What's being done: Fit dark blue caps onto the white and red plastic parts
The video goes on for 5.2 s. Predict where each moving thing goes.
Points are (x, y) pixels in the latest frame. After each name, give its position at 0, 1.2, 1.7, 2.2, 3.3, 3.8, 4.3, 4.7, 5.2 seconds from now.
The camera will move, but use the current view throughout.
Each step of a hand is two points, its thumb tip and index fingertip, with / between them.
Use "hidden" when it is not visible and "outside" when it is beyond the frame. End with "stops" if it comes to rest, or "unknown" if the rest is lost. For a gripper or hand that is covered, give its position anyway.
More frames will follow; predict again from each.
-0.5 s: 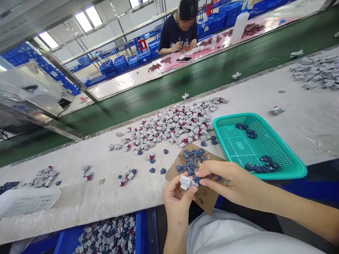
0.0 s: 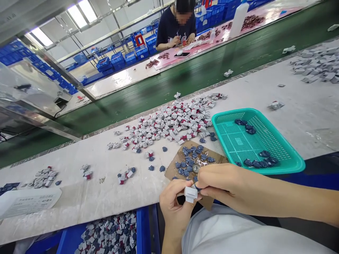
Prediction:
white glue bottle with blue nozzle: (29, 202) hidden hidden (178, 173) (110, 179) hidden hidden hidden (70, 184)
white and red plastic part: (177, 95) (177, 95) (177, 95) (177, 95) (177, 95) (177, 95) (128, 94) (151, 121) (168, 180)
dark blue cap: hidden hidden hidden hidden hidden hidden hidden (225, 142) (209, 161)

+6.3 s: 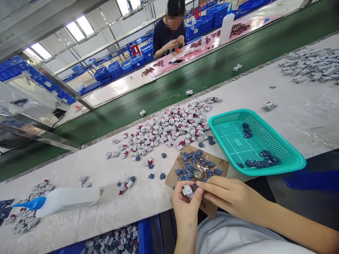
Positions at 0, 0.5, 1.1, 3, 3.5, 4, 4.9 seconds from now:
white and red plastic part: (188, 190) (192, 195) (181, 200) hidden hidden hidden hidden
white and red plastic part: (142, 112) (142, 112) (142, 112) (142, 112) (108, 118) hidden hidden
white and red plastic part: (189, 92) (189, 92) (189, 92) (189, 92) (189, 92) (157, 76) (169, 203)
dark blue cap: (195, 187) (203, 185) hidden hidden hidden hidden hidden
dark blue cap: hidden hidden hidden hidden hidden (252, 152) (210, 174)
left hand: (201, 186)/(195, 185) (203, 190)/(201, 187) (181, 194)/(184, 191) (104, 144)/(98, 138) (116, 119)/(114, 120) (150, 108)/(148, 109) (170, 199)/(163, 188)
right hand: (209, 193)/(198, 187) (206, 187)/(198, 184) (202, 173)/(197, 173) unknown

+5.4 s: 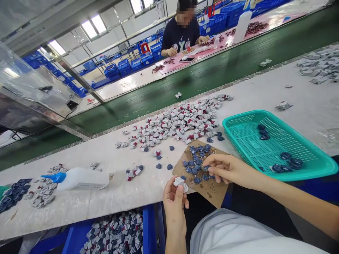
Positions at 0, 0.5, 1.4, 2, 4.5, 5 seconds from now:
white and red plastic part: (180, 183) (186, 182) (181, 183) (189, 177) hidden hidden
white and red plastic part: (179, 95) (179, 95) (179, 95) (179, 95) (161, 103) (201, 161)
dark blue cap: (206, 169) (205, 167) (201, 172) (197, 177) hidden hidden
left hand: (182, 183)/(176, 176) (187, 181)/(183, 177) (184, 181)/(181, 178) (188, 179)/(188, 172) (152, 113)/(152, 118) (183, 164)/(183, 161)
right hand: (206, 169)/(204, 168) (205, 165)/(204, 167) (203, 166)/(207, 173) (196, 176)/(204, 179) unknown

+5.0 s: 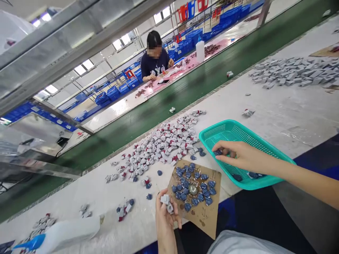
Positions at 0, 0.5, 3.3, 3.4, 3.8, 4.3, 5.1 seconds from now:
white and red plastic part: (167, 202) (163, 213) hidden hidden hidden hidden hidden
white and red plastic part: (172, 110) (172, 110) (141, 130) (137, 129) (140, 196) (163, 209) (186, 200)
dark blue cap: (218, 152) (196, 189) hidden hidden hidden hidden hidden
dark blue cap: hidden hidden hidden hidden (190, 189) (189, 193) (185, 199)
left hand: (164, 197)/(167, 191) (172, 206)/(172, 199) (141, 125)/(140, 125) (138, 126)/(137, 127) (133, 189)/(136, 189) (156, 213)/(153, 208) (180, 206)/(174, 196)
right hand: (215, 156)/(212, 154) (191, 197)/(190, 194) unknown

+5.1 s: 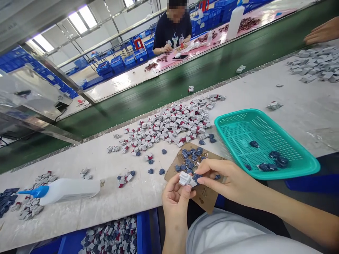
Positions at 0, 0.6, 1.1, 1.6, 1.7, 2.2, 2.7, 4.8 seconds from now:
white and red plastic part: (191, 89) (191, 89) (191, 89) (173, 85) (173, 86) (152, 165) (182, 174) hidden
dark blue cap: hidden hidden (255, 142) (260, 145) (254, 144) (228, 155) (201, 167) hidden
right hand: (197, 178)/(200, 180) (211, 195)/(202, 184) (253, 142)/(248, 146) (269, 145)/(257, 144) (252, 148)/(245, 143) (201, 170)/(198, 175) (200, 169)/(200, 169) (239, 156)/(239, 161)

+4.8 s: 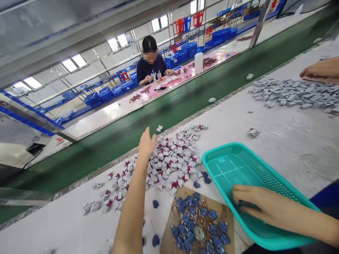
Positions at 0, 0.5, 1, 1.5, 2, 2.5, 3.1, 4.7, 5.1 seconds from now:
white and red plastic part: (159, 128) (146, 128) outside outside outside outside outside hidden hidden
dark blue cap: (241, 205) (235, 201) (214, 231) outside outside outside outside hidden hidden
left hand: (154, 136)/(149, 128) (151, 128)/(149, 127) outside/(121, 238) outside outside outside outside unknown
right hand: (242, 206)/(244, 213) (233, 200)/(234, 209) (218, 239)/(214, 223) (197, 241)/(208, 247) outside outside outside (253, 213)/(260, 220) unknown

